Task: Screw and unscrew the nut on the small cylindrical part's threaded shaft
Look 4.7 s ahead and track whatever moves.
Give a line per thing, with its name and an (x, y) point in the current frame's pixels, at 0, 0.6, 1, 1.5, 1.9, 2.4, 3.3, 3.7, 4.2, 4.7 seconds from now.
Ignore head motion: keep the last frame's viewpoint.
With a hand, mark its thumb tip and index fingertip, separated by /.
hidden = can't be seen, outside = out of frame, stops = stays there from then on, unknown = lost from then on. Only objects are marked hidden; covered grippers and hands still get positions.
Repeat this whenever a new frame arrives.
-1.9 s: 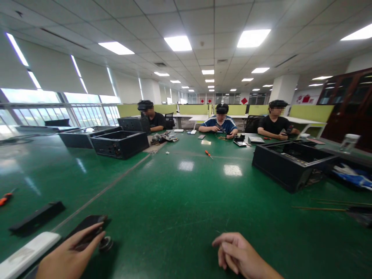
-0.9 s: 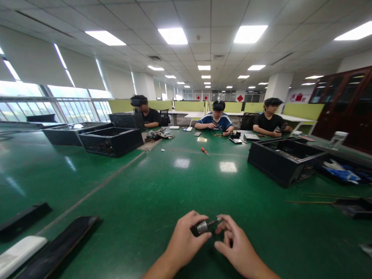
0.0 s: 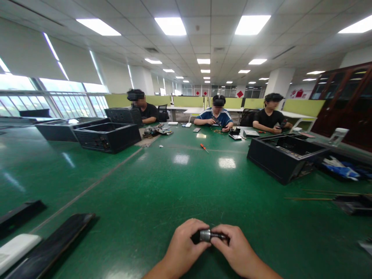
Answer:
small metal cylindrical part with shaft: (206, 236) (206, 235) (205, 235) (204, 233) (203, 232) (202, 230) (184, 207) (135, 206) (106, 214) (108, 225)
small dark coil-like nut: (216, 235) (216, 235) (216, 235) (216, 233) (217, 232) (219, 230) (223, 221) (222, 221) stops
left hand: (209, 243)/(210, 231) (210, 244)/(209, 231) (208, 243)/(208, 231) (208, 241)/(207, 228) (206, 239)/(206, 228) (206, 238)/(205, 224) (189, 210)/(186, 200) (146, 206)/(138, 200) (122, 211)/(114, 207) (120, 221)/(115, 216)
right hand: (211, 239)/(208, 239) (213, 240)/(211, 239) (214, 239)/(211, 240) (214, 238)/(212, 239) (215, 236)/(213, 234) (216, 227)/(217, 237) (222, 221)/(219, 224) (220, 223)/(217, 226) stops

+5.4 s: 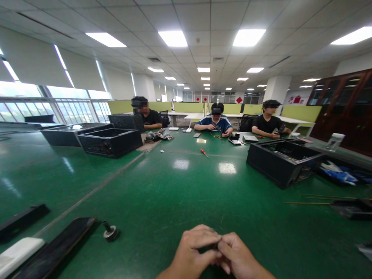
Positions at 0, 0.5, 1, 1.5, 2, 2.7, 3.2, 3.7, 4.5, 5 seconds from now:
small metal cylindrical part with shaft: (110, 232) (110, 232) (110, 232) (114, 224) (203, 227) (207, 238) (206, 237) (205, 236) (203, 234) (201, 232)
small dark coil-like nut: hidden hidden (104, 219) (109, 219) (211, 224) (217, 239) (217, 237) (217, 236) (218, 234) (220, 231)
right hand: (220, 241)/(214, 264) (218, 229)/(207, 243) (218, 232)/(208, 244) (216, 236)/(206, 246) (217, 243)/(216, 222) (212, 238)/(210, 246) (213, 241)/(210, 242) (214, 239)/(212, 242) (215, 236)/(213, 237) (216, 232)/(215, 236)

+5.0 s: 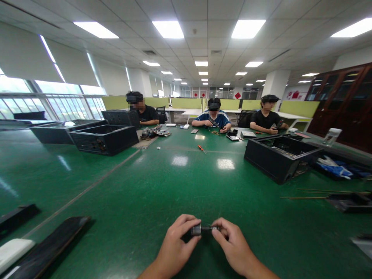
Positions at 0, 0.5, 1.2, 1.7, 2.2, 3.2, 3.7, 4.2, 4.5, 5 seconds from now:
small metal cylindrical part with shaft: (197, 230) (196, 228) (188, 215) (107, 224) (97, 233) (97, 233) (97, 233) (95, 230) (142, 217) (200, 235)
small dark coil-like nut: (216, 228) (218, 226) hidden hidden (212, 231) hidden hidden (92, 225) (142, 212) (211, 234)
left hand: (197, 235)/(203, 222) (196, 233)/(202, 220) (192, 218)/(190, 207) (113, 221)/(105, 203) (185, 237)/(187, 216) unknown
right hand: (212, 230)/(211, 233) (213, 227)/(212, 231) (223, 215)/(226, 238) (219, 218)/(223, 239) (214, 230)/(207, 235) (211, 240)/(202, 239) (211, 241)/(202, 240) (211, 242)/(202, 239) (210, 240)/(203, 226) (211, 245)/(208, 229)

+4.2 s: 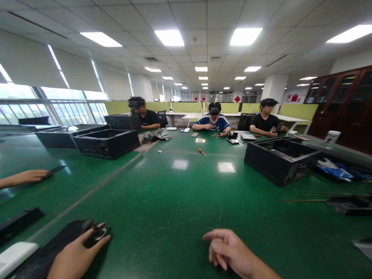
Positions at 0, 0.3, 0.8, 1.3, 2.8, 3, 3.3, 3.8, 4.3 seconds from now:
small metal cylindrical part with shaft: (99, 232) (145, 219) (201, 237) (202, 241) (200, 238) (201, 238) (200, 237) (198, 235) (196, 233)
small dark coil-like nut: (95, 228) (144, 215) (212, 237) (215, 240) (213, 238) (213, 237) (214, 236) (215, 235) (217, 232)
left hand: (107, 230)/(104, 227) (151, 221)/(148, 205) (202, 244)/(208, 230) (203, 246)/(210, 239) (202, 244)/(205, 232) (202, 244)/(205, 232) (201, 243)/(205, 231) (199, 240)/(204, 229) (197, 237)/(201, 228)
right hand: (212, 244)/(203, 242) (211, 243)/(204, 229) (212, 248)/(209, 232) (209, 244)/(208, 245) (211, 240)/(210, 244) (211, 241)/(210, 242) (212, 240)/(210, 240) (212, 237)/(211, 238) (213, 235)/(211, 236)

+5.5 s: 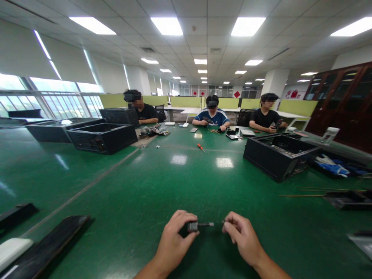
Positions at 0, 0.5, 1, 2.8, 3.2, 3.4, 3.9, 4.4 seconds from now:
small metal cylindrical part with shaft: (194, 226) (135, 200) hidden (109, 223) (108, 219) (108, 218) (198, 214) (204, 225)
small dark coil-like nut: (224, 223) (227, 222) (228, 224) hidden hidden (105, 213) (203, 209) (215, 227)
left hand: (196, 231)/(198, 222) (141, 202)/(140, 195) unknown
right hand: (223, 223)/(223, 231) (227, 211)/(230, 232) (227, 213)/(227, 230) (227, 204)/(227, 209) (228, 206)/(228, 207) (229, 207)/(228, 208) (217, 222)/(217, 212) (210, 236)/(209, 220)

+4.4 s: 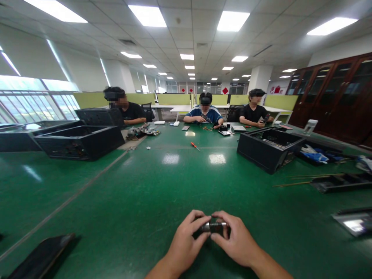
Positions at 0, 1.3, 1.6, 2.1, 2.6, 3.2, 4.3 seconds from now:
small metal cylindrical part with shaft: (206, 227) (205, 227) (205, 227) (204, 225) (203, 224) (203, 223) (191, 214)
small dark coil-like nut: (217, 227) (218, 225) (218, 225) (219, 224) (221, 222) (222, 221) (233, 211)
left hand: (207, 233)/(214, 220) (205, 234)/(210, 221) (205, 233)/(209, 221) (204, 232)/(209, 220) (203, 229)/(207, 218) (203, 229)/(207, 217) (195, 218)/(194, 207)
right hand: (213, 237)/(211, 221) (216, 229)/(212, 228) (215, 231)/(213, 229) (216, 226)/(215, 231) (218, 226)/(217, 227) (219, 226)/(218, 225) (232, 204)/(237, 221)

